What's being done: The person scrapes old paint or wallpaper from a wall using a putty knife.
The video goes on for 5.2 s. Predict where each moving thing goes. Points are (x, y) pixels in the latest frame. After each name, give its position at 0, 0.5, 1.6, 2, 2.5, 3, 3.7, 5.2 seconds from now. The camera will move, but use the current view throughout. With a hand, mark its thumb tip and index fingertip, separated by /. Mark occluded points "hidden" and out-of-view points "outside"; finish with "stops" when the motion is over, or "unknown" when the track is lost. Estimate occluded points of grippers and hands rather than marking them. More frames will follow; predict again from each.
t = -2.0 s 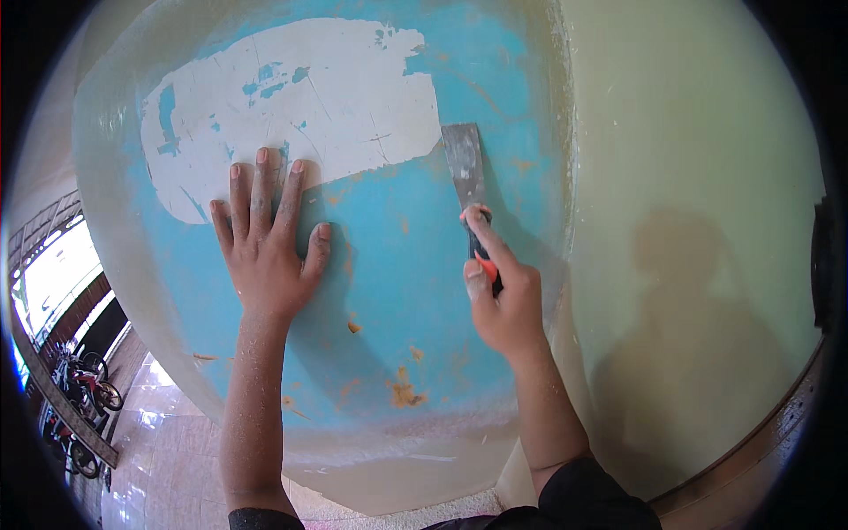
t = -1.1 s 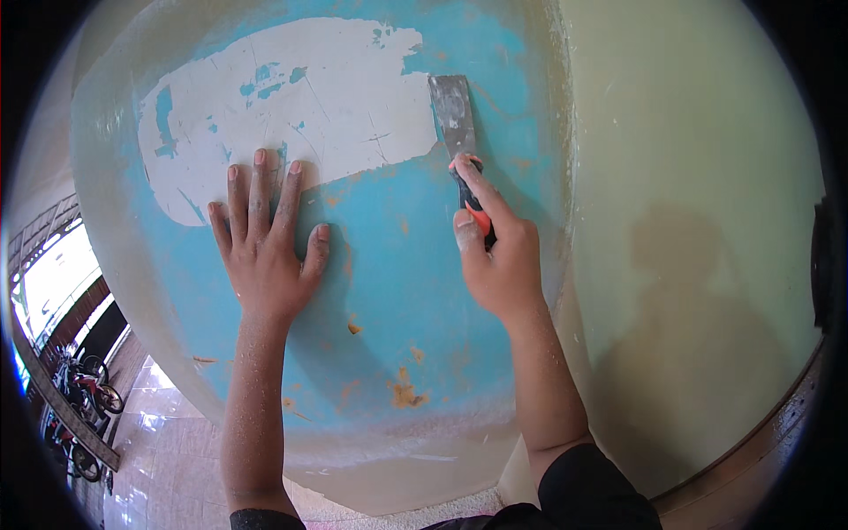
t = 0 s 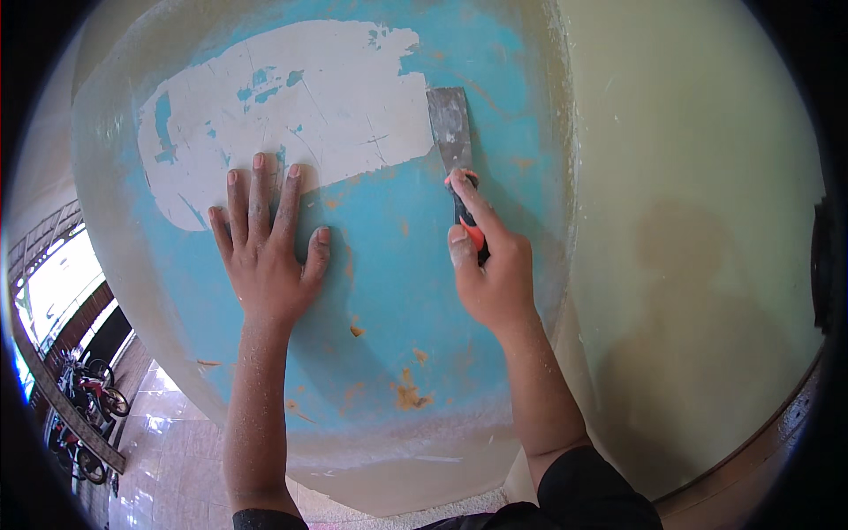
putty knife with black and orange handle: (460, 170) (464, 192) (457, 155) (466, 236) (455, 165) (461, 209) (458, 168) (462, 254)
right hand: (456, 232)/(460, 173) (461, 255)/(464, 196) (456, 219)/(456, 159) (462, 294)/(465, 239) (456, 226)/(457, 167) (458, 269)/(461, 213) (457, 233)/(458, 171) (459, 306)/(460, 257)

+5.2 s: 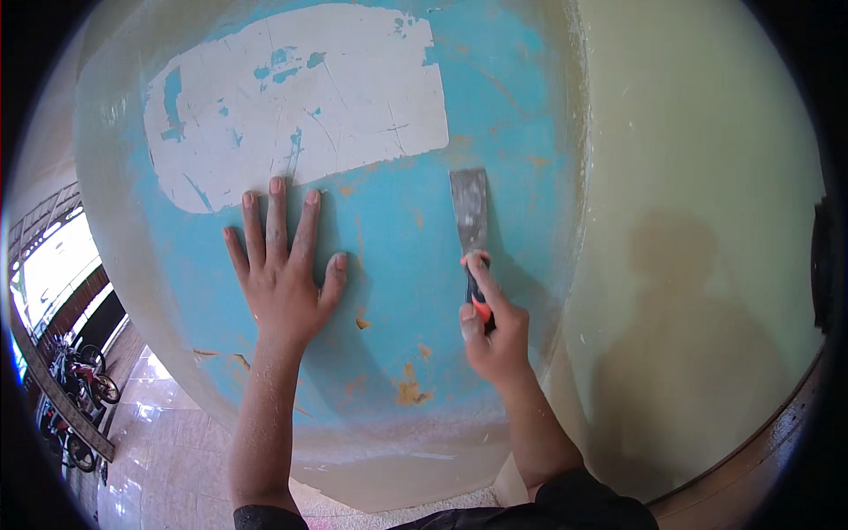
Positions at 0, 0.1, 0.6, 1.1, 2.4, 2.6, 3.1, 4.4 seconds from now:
putty knife with black and orange handle: (474, 249) (478, 254) (475, 190) (466, 107) (472, 218) (475, 238) (466, 230) (447, 248)
right hand: (468, 302)/(472, 252) (472, 310)/(475, 261) (474, 255)/(476, 196) (467, 169)/(466, 109) (468, 289)/(475, 230) (467, 297)/(473, 241) (462, 300)/(465, 242) (445, 313)/(444, 255)

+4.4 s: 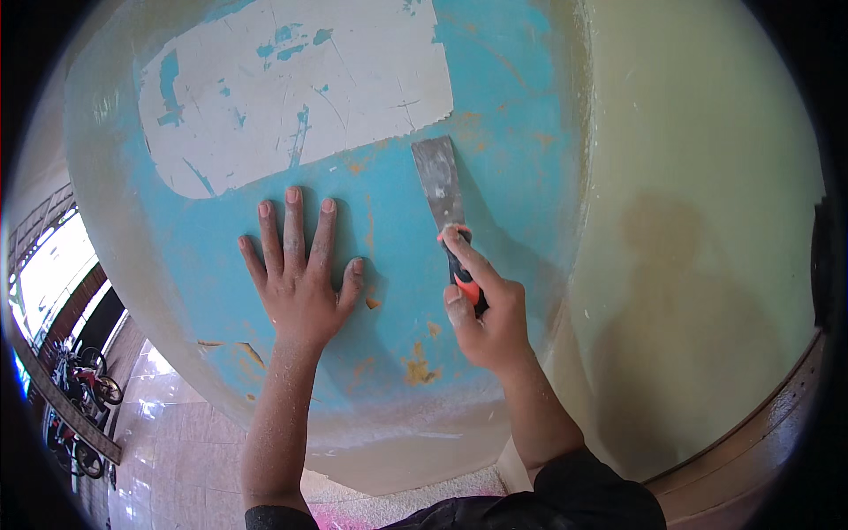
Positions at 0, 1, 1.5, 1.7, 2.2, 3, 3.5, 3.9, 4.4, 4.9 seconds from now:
putty knife with black and orange handle: (452, 225) (417, 235) (416, 233) (444, 233) (487, 190) (481, 158) (474, 111) (466, 55) (481, 228) (478, 179)
right hand: (451, 290)/(450, 232) (418, 297)/(416, 237) (422, 297)/(421, 243) (438, 289)/(444, 238) (483, 248)/(489, 199) (481, 216)/(481, 162) (478, 172)/(476, 119) (470, 111)/(465, 64) (478, 276)/(481, 230) (480, 240)/(482, 185)

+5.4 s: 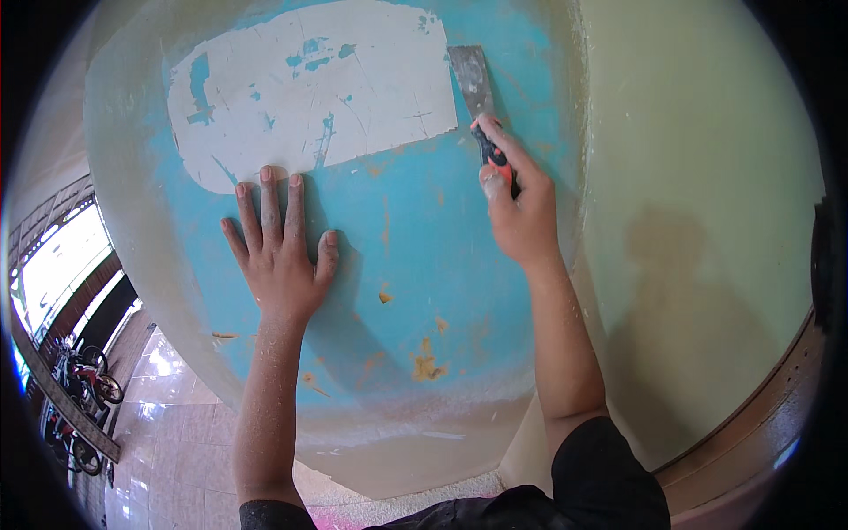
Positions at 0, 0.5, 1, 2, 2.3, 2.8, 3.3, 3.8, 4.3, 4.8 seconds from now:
putty knife with black and orange handle: (484, 117) (477, 48) (483, 62) (484, 144) (476, 70) (483, 231) (472, 286) (445, 295) (303, 231) (400, 179)
right hand: (489, 173)/(484, 125) (483, 96)/(475, 57) (487, 112)/(481, 70) (489, 198)/(485, 147) (481, 118)/(475, 78) (476, 277)/(480, 238) (465, 332)/(471, 291) (447, 356)/(437, 308) (543, 218)/(559, 178) (518, 215)/(532, 179)

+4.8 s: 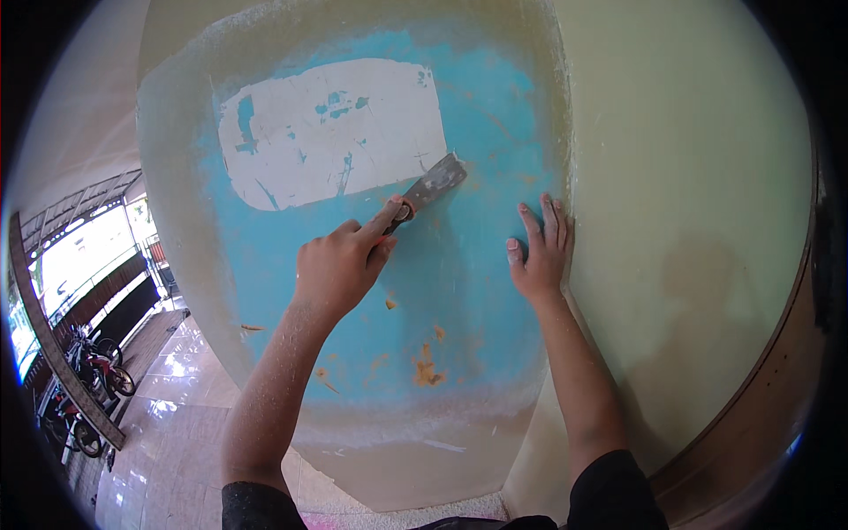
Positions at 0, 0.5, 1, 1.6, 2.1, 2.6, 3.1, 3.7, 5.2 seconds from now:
putty knife with black and orange handle: (407, 205) (239, 241) (238, 249) (236, 218) (223, 191) (214, 159) (231, 217) (198, 159) (200, 152)
left hand: (382, 248)/(393, 202) (243, 277)/(227, 240) (253, 293)/(228, 254) (248, 267)/(229, 222) (230, 238)/(221, 200) (219, 196)/(212, 164) (239, 260)/(223, 217) (184, 201)/(193, 159) (180, 196)/(192, 153)
right hand: (513, 239)/(525, 207) (463, 177)/(467, 137) (408, 153)/(402, 114) unknown

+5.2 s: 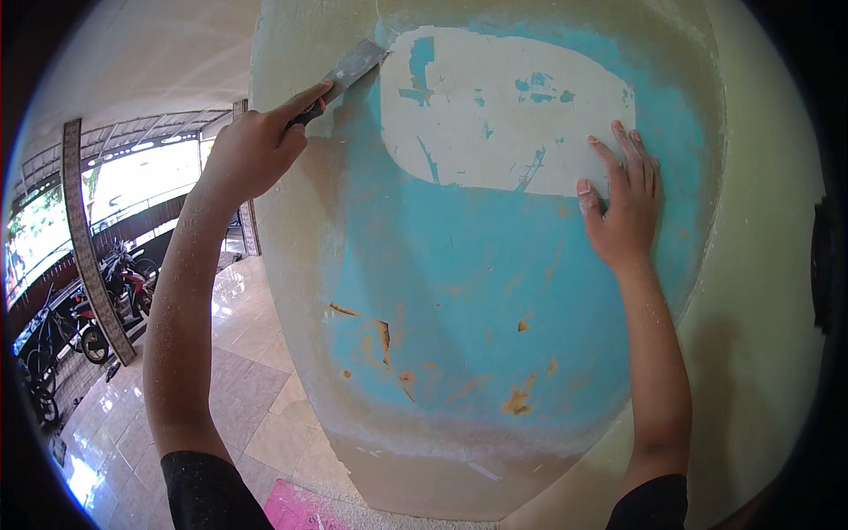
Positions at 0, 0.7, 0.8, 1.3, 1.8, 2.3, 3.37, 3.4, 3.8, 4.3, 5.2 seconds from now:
putty knife with black and orange handle: (333, 86) (355, 49) (343, 60) (321, 108) (347, 67) (350, 69) (409, 273) (411, 267) (421, 247) (429, 250) (455, 251)
left hand: (292, 130)/(321, 84) (315, 84)/(341, 51) (304, 99)/(331, 63) (285, 155)/(309, 109) (309, 107)/(336, 69) (323, 114)/(345, 74) (410, 335)/(403, 272) (412, 329)/(405, 264) (418, 317)/(415, 246) (427, 316)/(423, 246) (452, 321)/(448, 250)

